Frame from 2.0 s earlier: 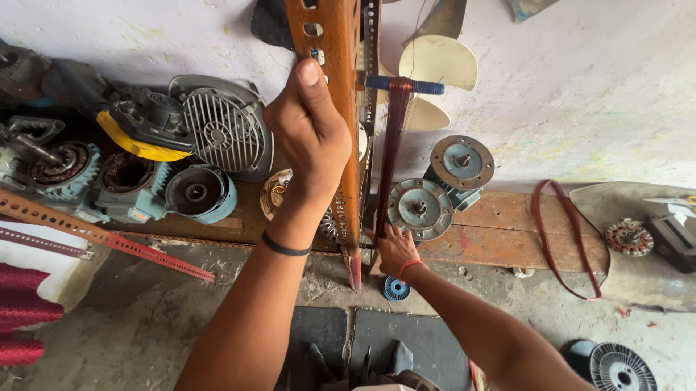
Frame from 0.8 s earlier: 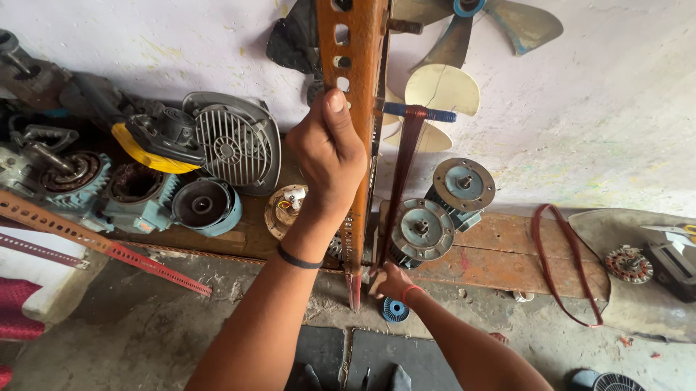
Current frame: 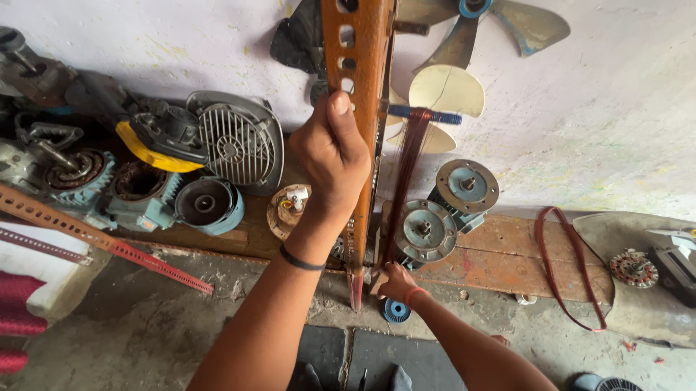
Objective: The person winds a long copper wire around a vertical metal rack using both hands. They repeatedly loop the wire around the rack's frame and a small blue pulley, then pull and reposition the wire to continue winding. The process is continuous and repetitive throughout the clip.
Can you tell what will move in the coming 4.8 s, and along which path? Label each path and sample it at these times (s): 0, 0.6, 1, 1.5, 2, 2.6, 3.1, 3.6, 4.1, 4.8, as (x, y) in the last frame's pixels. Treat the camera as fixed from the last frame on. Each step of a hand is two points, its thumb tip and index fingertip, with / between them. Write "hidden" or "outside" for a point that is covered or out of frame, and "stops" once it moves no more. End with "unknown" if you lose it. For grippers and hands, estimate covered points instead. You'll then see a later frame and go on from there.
long looped copper wire coil: (406, 182) (405, 175) (402, 174) (397, 193) (378, 205) (369, 204) (365, 228) (383, 283) (394, 300) (377, 301)
left hand: (341, 94)/(353, 106) (341, 91)/(352, 95) (339, 91)/(352, 96) (327, 193)/(330, 192) (347, 333)/(353, 329) (317, 305)/(315, 313) (301, 308)/(300, 313) (207, 254)/(213, 272) (236, 277)/(238, 292) (224, 250)/(227, 266)
right hand: (387, 287)/(379, 266) (396, 282)/(394, 268) (399, 281)/(406, 278) (365, 331)/(377, 334) (339, 370)/(343, 365) (367, 295)/(368, 297) (439, 107)/(425, 128) (572, 257)/(583, 280) (594, 285)/(610, 306) (558, 311)/(563, 322)

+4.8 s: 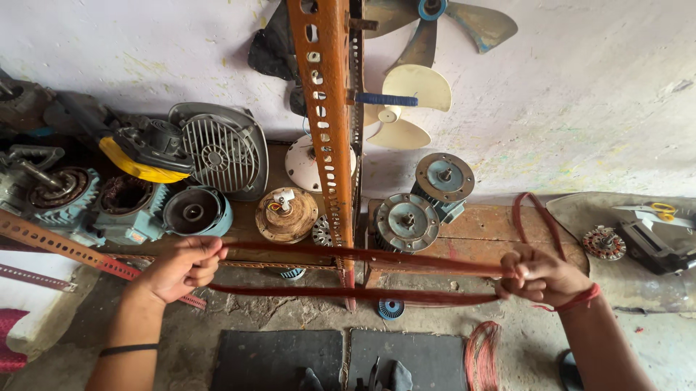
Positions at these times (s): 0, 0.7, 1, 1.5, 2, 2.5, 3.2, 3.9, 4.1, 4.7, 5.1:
long looped copper wire coil: (359, 274) (355, 267) (373, 272) (387, 266) (432, 273) (454, 289) (440, 301) (424, 291) (419, 293) (431, 277) (419, 283)
left hand: (215, 242)/(219, 256) (197, 226)/(197, 237) (225, 256)/(227, 273) (236, 256)/(239, 258) (287, 286)/(308, 291) (402, 270)/(396, 226) (417, 231)/(410, 220) (405, 210)/(411, 224) (396, 203)/(403, 216) (416, 219)/(420, 222) (404, 212)/(412, 229)
right hand: (516, 266)/(521, 276) (519, 266)/(520, 264) (546, 235)/(551, 246) (562, 224)/(556, 231) (570, 197)/(558, 210) (471, 233)/(481, 250) (432, 239)/(420, 226) (419, 219)/(407, 208) (413, 227)/(403, 203) (423, 216)/(415, 226) (418, 236)/(419, 208)

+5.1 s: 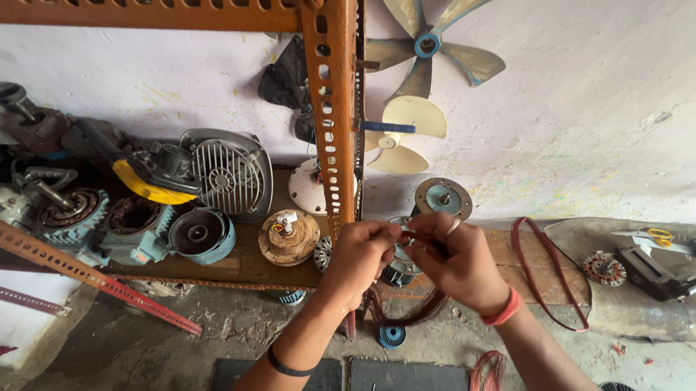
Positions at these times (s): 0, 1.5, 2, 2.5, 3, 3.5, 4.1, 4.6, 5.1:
long looped copper wire coil: (411, 293) (413, 305) (405, 300) (395, 306) (397, 315) (408, 309) (384, 284) (391, 269) (359, 271)
left hand: (397, 227)/(404, 243) (407, 247)/(411, 242) (406, 241)/(415, 238) (387, 234)/(389, 243) (390, 237)/(396, 246) (415, 285)/(419, 274) (278, 206)/(280, 214) (222, 220)/(230, 238) (183, 228)/(182, 228)
right hand: (409, 249)/(410, 223) (410, 232)/(402, 240) (427, 239)/(430, 220) (405, 253)/(399, 237) (402, 242)/(404, 235) (430, 213)/(419, 221) (507, 323)/(486, 302) (601, 280)/(573, 281) (565, 276)/(543, 294)

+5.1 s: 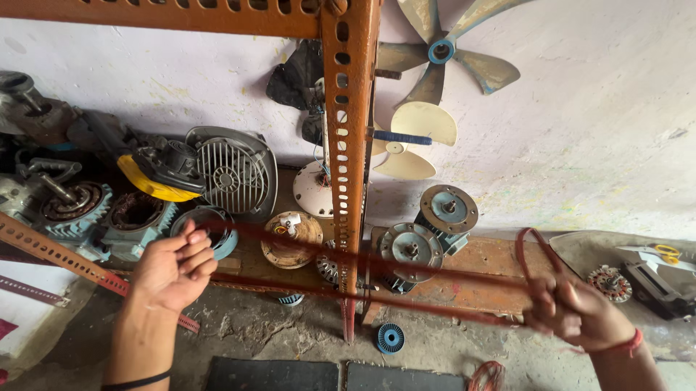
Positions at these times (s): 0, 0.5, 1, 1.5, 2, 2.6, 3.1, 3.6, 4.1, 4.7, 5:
long looped copper wire coil: (370, 280) (364, 312) (382, 314) (581, 354) (521, 304) (583, 301) (531, 266) (556, 278) stops
thin copper wire strand: hidden hidden hidden hidden hidden hidden hidden hidden hidden (395, 273) (388, 253)
left hand: (191, 230)/(190, 231) (192, 266)/(189, 276) (239, 268)/(252, 285) (324, 290)/(327, 288) (383, 173)/(347, 158) (374, 176)/(352, 172) (371, 179)/(349, 176) (372, 177)/(350, 172) (374, 181)/(354, 177) (357, 220)/(355, 201) (372, 252)/(378, 265)
right hand: (581, 292)/(557, 309) (543, 332)/(532, 326) (529, 307)/(523, 312) (679, 324)/(660, 327) (534, 309)/(540, 311) (602, 279)/(609, 293) (489, 306)/(495, 303) (484, 312)/(459, 291) outside (396, 271)/(401, 266) (409, 254)/(407, 246)

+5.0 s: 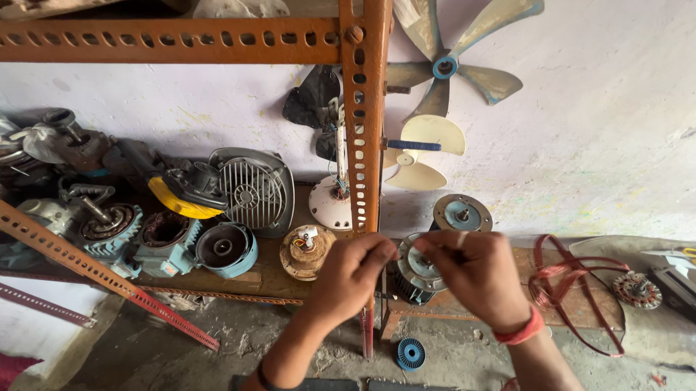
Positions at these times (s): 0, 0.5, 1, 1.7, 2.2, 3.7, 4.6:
thin copper wire strand: (405, 248) (393, 186) (400, 146) (396, 152) (395, 191) (403, 142) (389, 187)
left hand: (390, 247)/(396, 261) (336, 171)/(341, 170) (336, 149)/(340, 151) (347, 146)/(354, 151) (349, 149)/(355, 152) (348, 149)/(354, 139) (344, 151)/(352, 150)
right hand: (425, 247)/(422, 240) (454, 207)/(452, 203) (470, 145)/(474, 145) (444, 148)/(441, 148) (401, 227)/(402, 231) (438, 125)/(438, 128) (383, 318)/(380, 324)

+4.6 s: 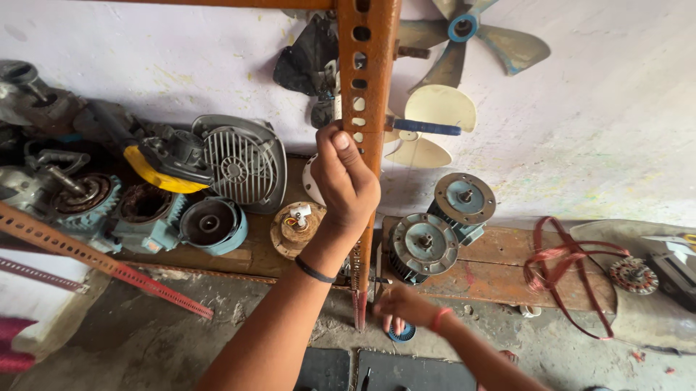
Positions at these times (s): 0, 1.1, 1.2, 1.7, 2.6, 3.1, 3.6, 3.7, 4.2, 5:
thin copper wire strand: (391, 174) (406, 171) (407, 172) (410, 167) (408, 171) (408, 171) (406, 170) (403, 171) (407, 175) (409, 174)
left hand: (342, 136)/(351, 134) (344, 136)/(351, 139) (344, 137)/(351, 139) (344, 133)/(350, 135) (343, 136)/(350, 143) (347, 138)/(354, 148) (340, 140)/(348, 149) (338, 138)/(346, 150) (336, 280)/(339, 269) (462, 358)/(455, 350)
right hand: (378, 310)/(374, 315) (378, 308)/(377, 314) (378, 311)/(378, 316) (453, 117)/(455, 114) (407, 262)/(402, 269) (416, 128)/(414, 134) (385, 300)/(381, 311) (392, 277)/(388, 289) (417, 153)/(414, 156) (422, 203)/(440, 216)

